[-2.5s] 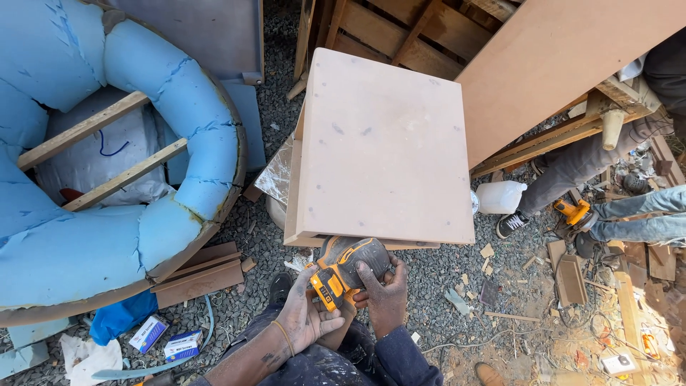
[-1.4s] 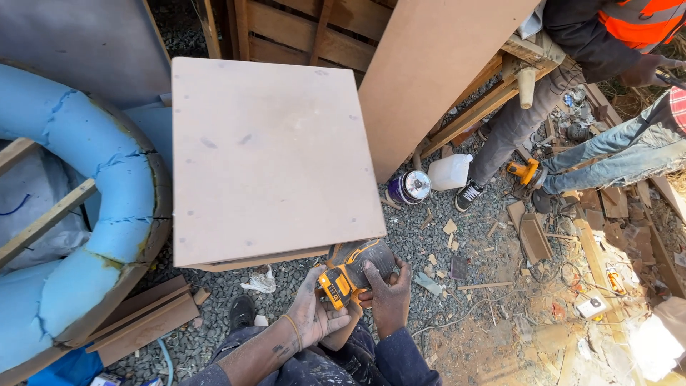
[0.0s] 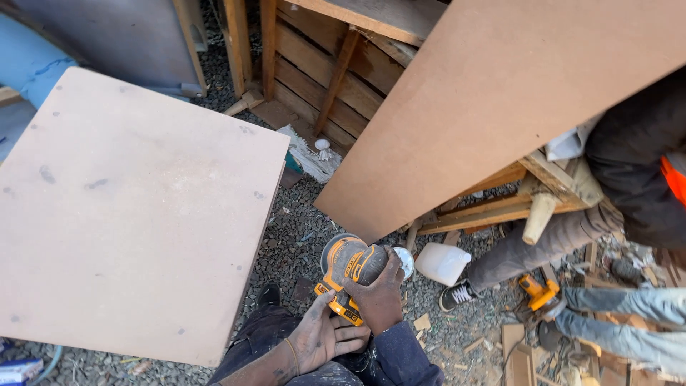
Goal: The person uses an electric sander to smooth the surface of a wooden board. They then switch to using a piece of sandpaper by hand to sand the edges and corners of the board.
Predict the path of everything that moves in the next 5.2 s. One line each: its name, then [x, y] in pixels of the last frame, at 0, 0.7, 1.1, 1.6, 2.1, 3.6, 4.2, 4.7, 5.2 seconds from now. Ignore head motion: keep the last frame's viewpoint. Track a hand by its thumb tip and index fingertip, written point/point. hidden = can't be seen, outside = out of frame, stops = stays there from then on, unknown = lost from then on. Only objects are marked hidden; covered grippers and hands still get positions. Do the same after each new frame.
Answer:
orange and grey cordless sander: [349, 274] [324, 210] [309, 221] [285, 208] [298, 200] [289, 200] [289, 200] [292, 199] [296, 215]
left hand: [334, 290]/[356, 303] [394, 242]/[394, 246] [345, 235]/[346, 241] unknown
right hand: [346, 282]/[387, 248] [326, 221]/[324, 186] [309, 229]/[307, 201] [285, 214]/[285, 187] [303, 208]/[308, 176] [294, 207]/[307, 187] [290, 208]/[308, 186] [295, 206]/[312, 183] [302, 220]/[311, 196]

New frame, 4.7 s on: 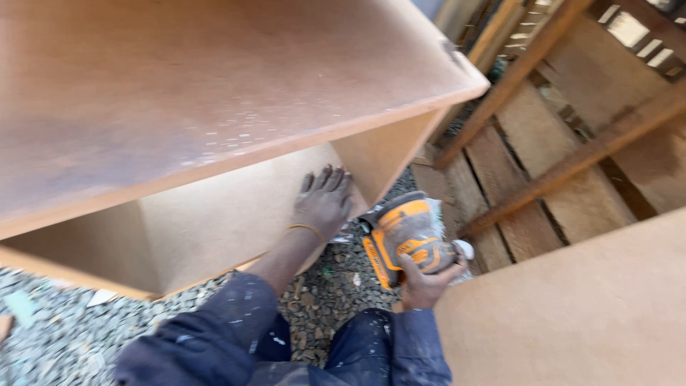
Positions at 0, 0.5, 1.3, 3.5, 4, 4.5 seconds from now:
orange and grey cordless sander: [405, 241] [396, 260] [401, 302] [347, 335] [342, 333] [391, 307]
MDF cabinet with open shelves: [230, 134] [230, 134] [298, 145] [268, 150] [259, 140] [263, 139]
left hand: [352, 199]/[348, 176] [214, 285]/[192, 329] [348, 292]/[295, 316] [323, 285]/[328, 284] [323, 262]/[327, 257] [316, 300]/[327, 296]
right hand: [402, 254]/[455, 247] [399, 275]/[446, 253] [423, 298]/[449, 265] [373, 324]/[381, 305] [369, 323]/[383, 303] [411, 308]/[446, 280]

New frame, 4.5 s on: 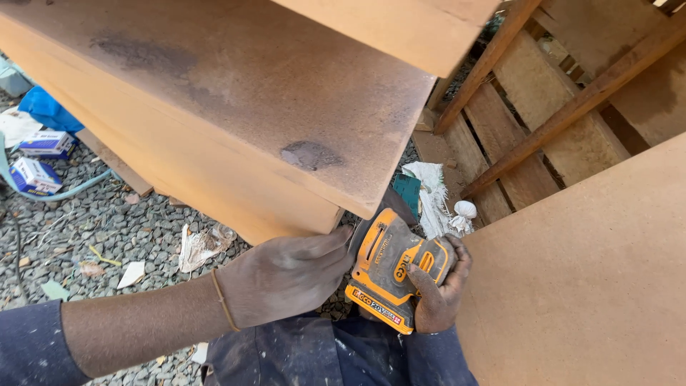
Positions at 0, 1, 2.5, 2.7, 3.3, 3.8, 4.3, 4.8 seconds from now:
orange and grey cordless sander: [394, 268] [394, 307] [450, 263] [447, 261] [435, 257] [401, 232] [375, 253] [381, 252]
MDF cabinet with open shelves: [257, 118] [246, 91] hidden [250, 135] [280, 143] stops
left hand: [323, 265]/[333, 262] [265, 213]/[332, 183] unknown
right hand: [414, 267]/[446, 240] [416, 334]/[496, 273] [479, 257]/[508, 238] [476, 253]/[504, 234] [436, 240]/[471, 220] [393, 218]/[411, 200] [367, 235]/[385, 227] [387, 199]/[397, 198]

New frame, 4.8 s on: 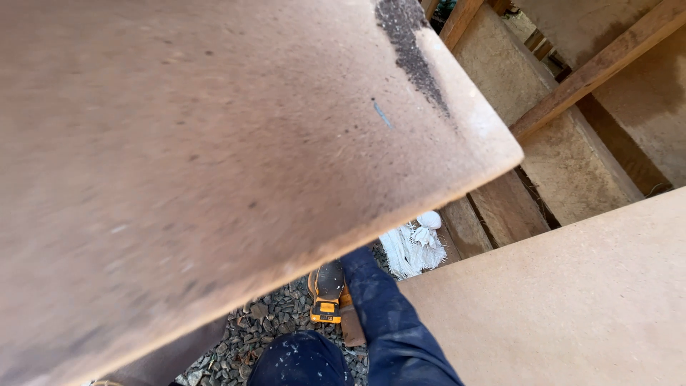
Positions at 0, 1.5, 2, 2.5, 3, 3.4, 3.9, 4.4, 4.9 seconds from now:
left hand: [219, 308]/[203, 312] outside [186, 310]/[162, 369] [176, 322]/[207, 301] [196, 367]/[223, 348] [214, 352]/[242, 318] [237, 364]/[243, 324] [230, 383]/[232, 365] [229, 349]/[235, 349]
right hand: [332, 227]/[345, 223] outside outside [259, 378]/[274, 362] [306, 333]/[316, 348] [300, 348]/[312, 364] [292, 335]/[348, 325] [315, 325]/[325, 320] [251, 358]/[277, 363]

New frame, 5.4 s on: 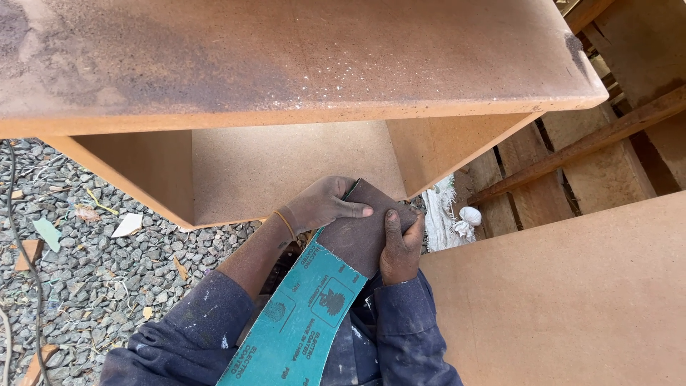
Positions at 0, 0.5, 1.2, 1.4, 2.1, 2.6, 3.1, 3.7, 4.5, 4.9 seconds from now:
brown sandpaper strip with teal backing: [325, 277] [316, 279] [307, 291] [303, 292] [313, 277] [316, 272] [317, 270] [320, 273] [326, 278] [330, 272]
left hand: [385, 212]/[381, 208] [378, 217]/[375, 212] [373, 204]/[369, 204] [374, 203]/[369, 206] [357, 181]/[353, 185] [364, 186]/[362, 181] [346, 173]/[348, 188] [361, 180]/[359, 187] [368, 176]/[367, 181] [365, 174]/[365, 177]
right hand: [391, 210]/[399, 211] [376, 220]/[389, 210] [373, 202]/[363, 205] [374, 205]/[364, 209] [384, 191]/[377, 195] [372, 181]/[368, 189] [370, 178]/[367, 188] [367, 184]/[368, 187] [381, 190]/[379, 185] [374, 185]/[373, 188]

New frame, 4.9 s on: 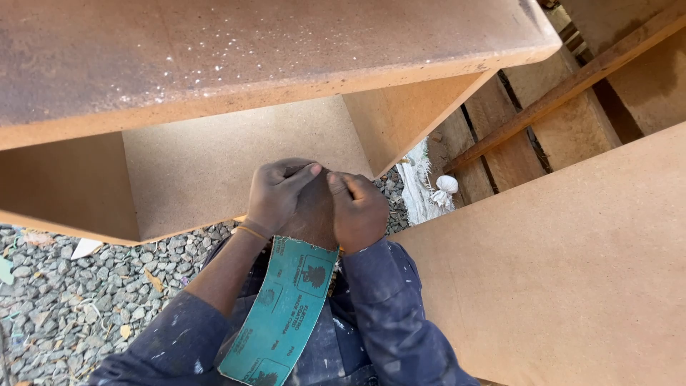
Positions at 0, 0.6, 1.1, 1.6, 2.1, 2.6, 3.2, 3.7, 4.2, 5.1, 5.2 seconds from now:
brown sandpaper strip with teal backing: [295, 273] [307, 265] [311, 288] [310, 290] [284, 292] [312, 297] [306, 254] [289, 257] [288, 268] [295, 262] [291, 260]
left hand: [319, 164]/[320, 167] [304, 160]/[331, 166] [335, 238]/[334, 240] [337, 236]/[317, 249] [333, 229]/[321, 246] [326, 226]/[320, 248] [317, 195]/[309, 170] [308, 179]/[305, 187] [332, 178]/[327, 192] [327, 173]/[330, 180] [330, 176]/[332, 182]
right hand: [330, 175]/[330, 178] [343, 186]/[354, 179] [354, 243]/[356, 246] [331, 249]/[348, 257] [330, 245]/[343, 243] [337, 243]/[349, 260] [370, 206]/[366, 211] [348, 188]/[349, 183] [336, 196]/[336, 197] [350, 193]/[344, 195] [352, 195]/[341, 198]

